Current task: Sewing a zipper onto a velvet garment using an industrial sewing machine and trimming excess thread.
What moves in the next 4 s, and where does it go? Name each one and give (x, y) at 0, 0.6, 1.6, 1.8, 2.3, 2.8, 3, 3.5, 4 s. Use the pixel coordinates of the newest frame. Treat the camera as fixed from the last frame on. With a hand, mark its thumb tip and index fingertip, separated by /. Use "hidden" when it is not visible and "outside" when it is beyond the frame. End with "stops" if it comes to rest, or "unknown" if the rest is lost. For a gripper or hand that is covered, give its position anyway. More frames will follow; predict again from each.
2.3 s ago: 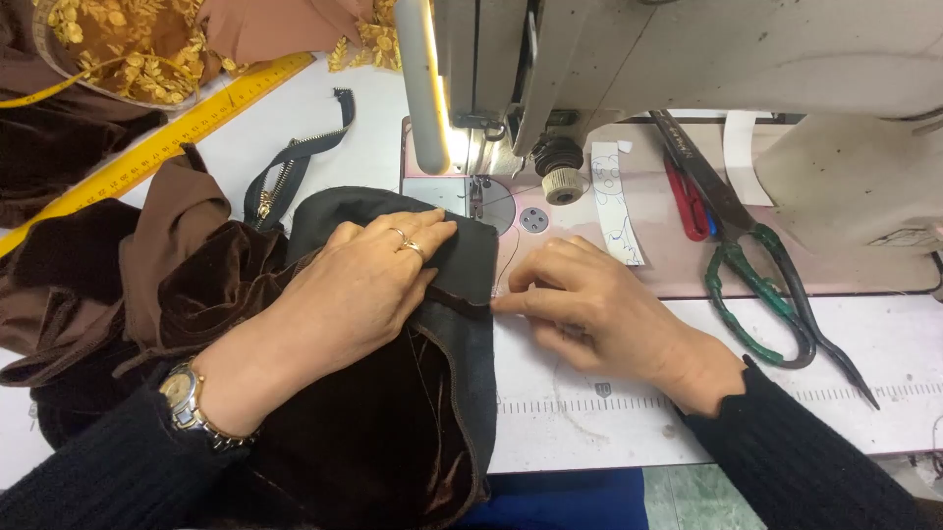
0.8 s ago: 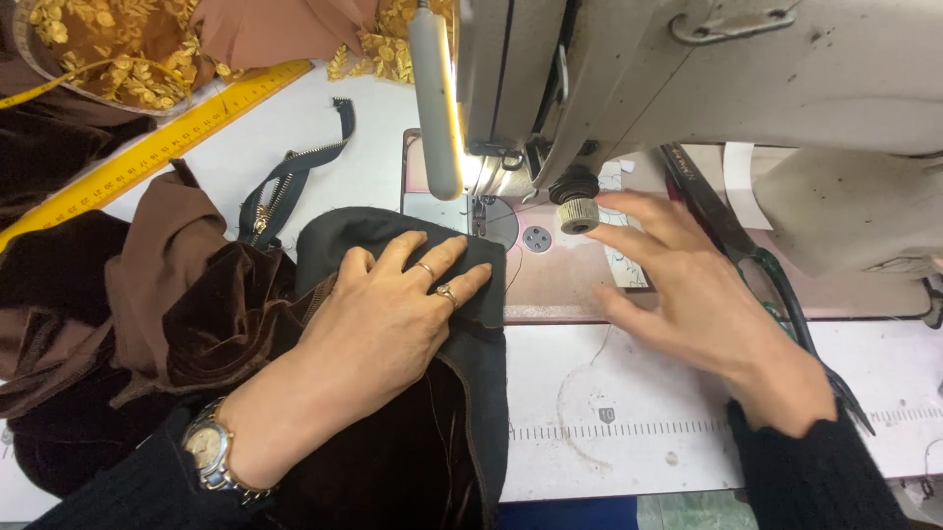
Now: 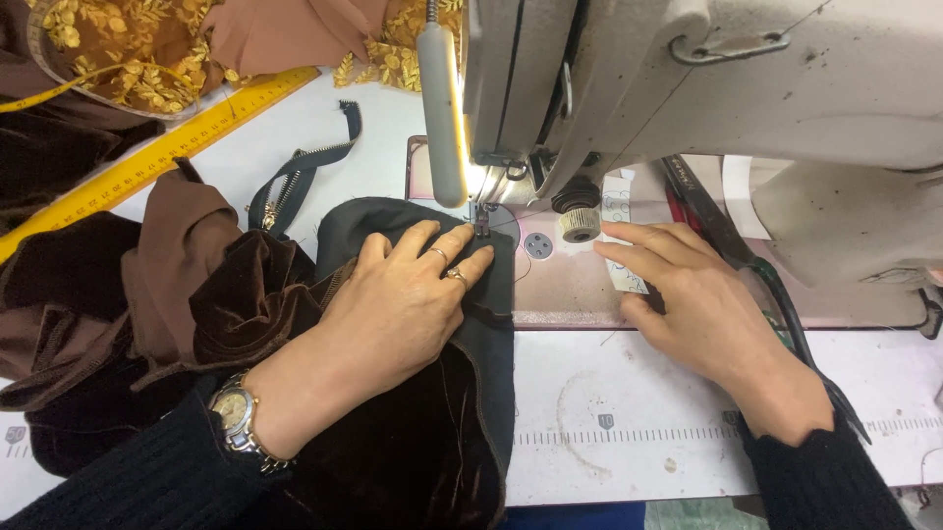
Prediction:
brown velvet garment with black lining: (287, 353) (288, 347) (294, 342) (290, 351) (306, 393) (277, 375) (273, 389) (276, 388) (287, 380)
white paper strip with scribbles: (620, 228) (624, 230) (609, 278) (582, 297) (451, 252) (433, 229) stops
left hand: (453, 297)/(485, 247) (455, 282)/(485, 241) (462, 283)/(489, 243) (461, 289)/(478, 240) (418, 211)/(417, 214) (520, 497)/(491, 413) (458, 455)/(462, 464) (412, 329)/(430, 318) (539, 454)/(498, 424)
right hand: (639, 294)/(600, 250) (645, 289)/(609, 240) (630, 331)/(591, 290) (612, 345)/(582, 306) (569, 324)/(528, 310) (586, 295)/(547, 258) (533, 328)/(503, 317) (507, 330)/(483, 291) (519, 345)/(493, 336)

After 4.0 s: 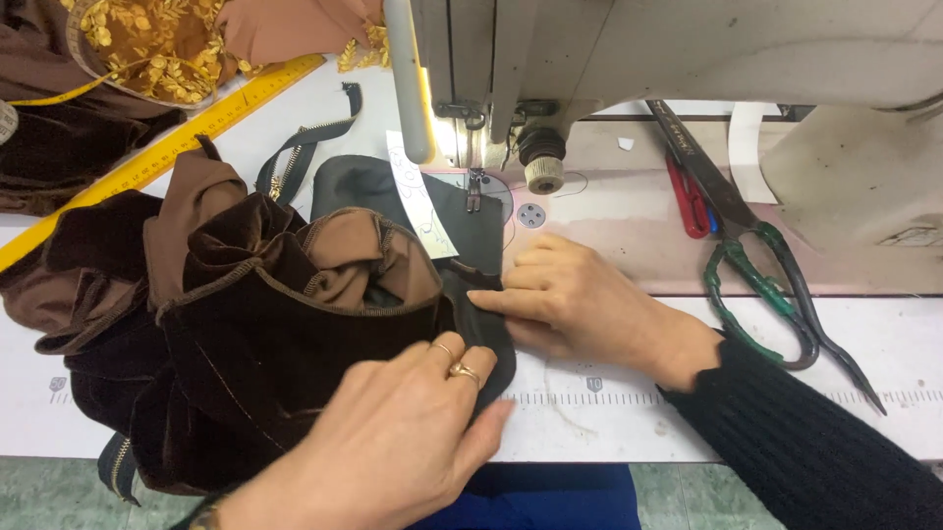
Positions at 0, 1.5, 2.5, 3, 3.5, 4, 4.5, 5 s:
brown velvet garment with black lining: (273, 331) (261, 302) (267, 297) (270, 297) (271, 297) (272, 296) (269, 305) (263, 304)
left hand: (512, 409)/(476, 383) (450, 318)/(462, 261) (456, 314)/(467, 269) (457, 321)/(484, 269) (459, 319)/(481, 272) (457, 321)/(480, 272) (456, 322)/(480, 270) (461, 279)/(465, 226)
right hand: (498, 308)/(470, 298) (502, 284)/(468, 275) (521, 236)/(480, 217) (514, 240)/(483, 217) (518, 237)/(483, 215) (520, 235)/(482, 215) (520, 276)/(481, 259) (521, 284)/(486, 276)

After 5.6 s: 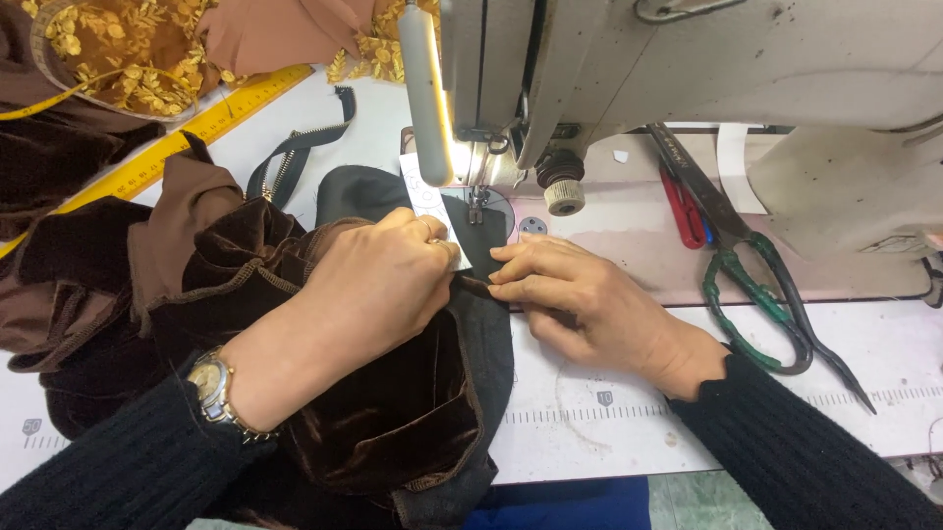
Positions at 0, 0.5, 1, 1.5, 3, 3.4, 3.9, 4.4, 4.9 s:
brown velvet garment with black lining: (265, 331) (270, 326) (271, 329) (268, 327) (268, 325) (269, 319) (269, 310) (267, 304) (266, 301)
white paper strip with scribbles: (430, 211) (464, 261) (463, 266) (458, 268) (457, 264) (457, 263) stops
left hand: (438, 271)/(424, 279) (467, 307)/(485, 299) (464, 320)/(475, 307) (442, 327)/(464, 304) (467, 345)/(470, 301) (466, 343)/(471, 292) (463, 344)/(463, 293) (462, 343)/(462, 292) (464, 332)/(464, 281)
right hand: (526, 301)/(495, 301) (529, 300)/(499, 298) (523, 300)/(496, 297) (520, 298)/(494, 300) (518, 297)/(491, 295) (531, 244)/(499, 239) (512, 255)/(477, 244) (512, 247)/(476, 243) (517, 242)/(480, 235)

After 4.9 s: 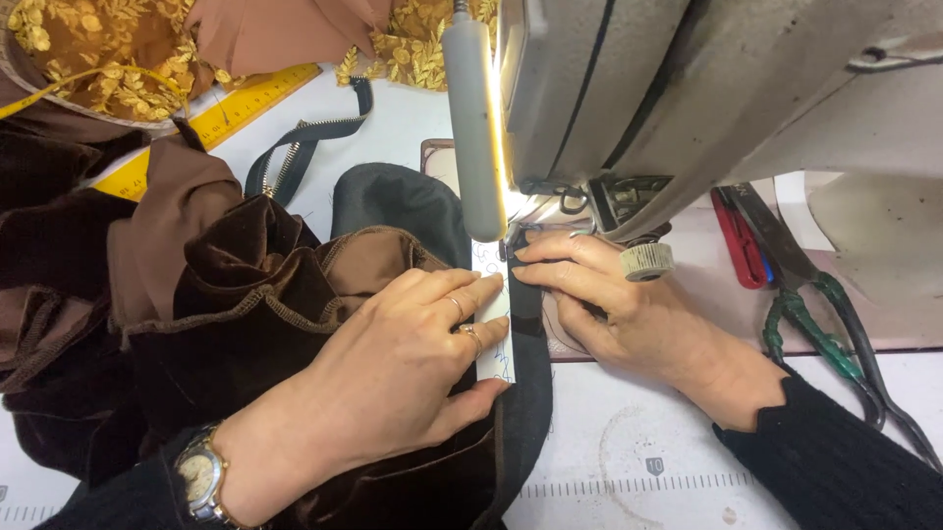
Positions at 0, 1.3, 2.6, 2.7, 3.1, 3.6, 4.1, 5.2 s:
brown velvet garment with black lining: (273, 353) (446, 275) (277, 344) (273, 337) (272, 323) (280, 312) (277, 319) (284, 292)
white paper strip with scribbles: (492, 302) (423, 262) (489, 299) (489, 294) (488, 289) (490, 283) (491, 283) (494, 268)
left hand: (500, 386)/(501, 326) (400, 309)/(434, 279) (496, 382)/(495, 325) (496, 378)/(494, 321) (493, 363)/(490, 305) (494, 355)/(491, 303) (496, 351)/(494, 310) (493, 328)/(495, 289)
right hand: (563, 283)/(521, 273) outside (558, 286)/(521, 280) (560, 284)/(519, 278) (557, 270)/(517, 265) (593, 263)/(549, 254) (559, 300)/(520, 290) (579, 325)/(544, 318)

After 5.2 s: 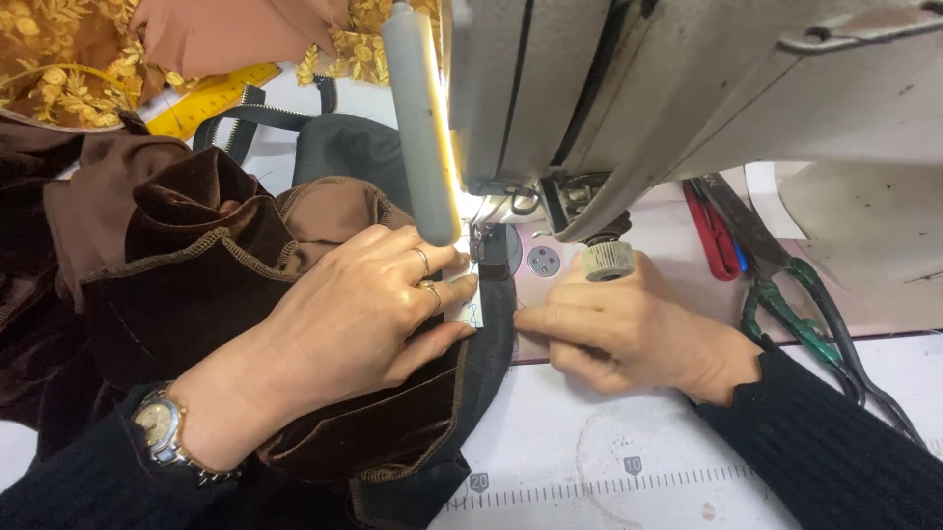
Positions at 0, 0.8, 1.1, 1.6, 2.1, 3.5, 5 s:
left hand: (468, 330)/(468, 290) (467, 324)/(448, 305) (459, 294)/(419, 333) (468, 306)/(423, 334) (471, 316)/(461, 301) (461, 276)/(423, 314) (461, 287)/(469, 278)
right hand: (555, 323)/(518, 318) (538, 293)/(495, 284) (538, 292)/(495, 286) (538, 293)/(494, 285) (537, 288)/(496, 281) (532, 295)/(492, 284) (537, 269)/(499, 259)

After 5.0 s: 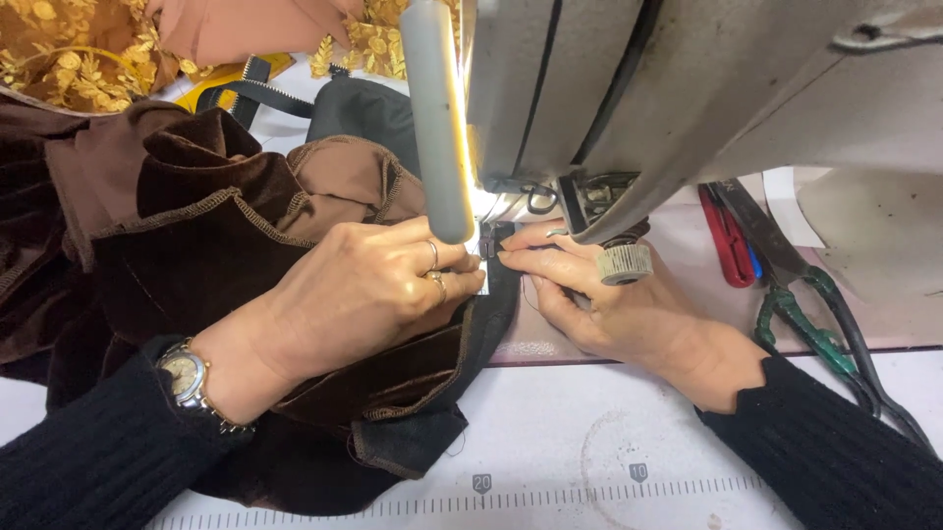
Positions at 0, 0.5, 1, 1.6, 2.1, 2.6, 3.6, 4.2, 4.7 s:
brown velvet garment with black lining: (243, 280) (245, 266) (229, 255) (204, 265) (228, 308) (280, 316) (288, 199) (285, 290) (246, 367)
white paper strip with scribbles: (477, 258) (478, 245) (473, 231) (463, 217) (664, 356) stops
left hand: (468, 285)/(476, 276) (473, 267)/(467, 258) (468, 253)/(454, 254) (440, 249)/(433, 261) (545, 417)/(561, 363) (434, 272)/(434, 273) (381, 242)/(420, 209) (326, 366)/(353, 345) (335, 439)/(373, 417)
right hand: (546, 269)/(508, 258) (549, 263)/(505, 237) (551, 260)/(508, 232) (637, 385)/(603, 360) (882, 397)/(832, 367) outside outside outside (743, 267)/(748, 270)

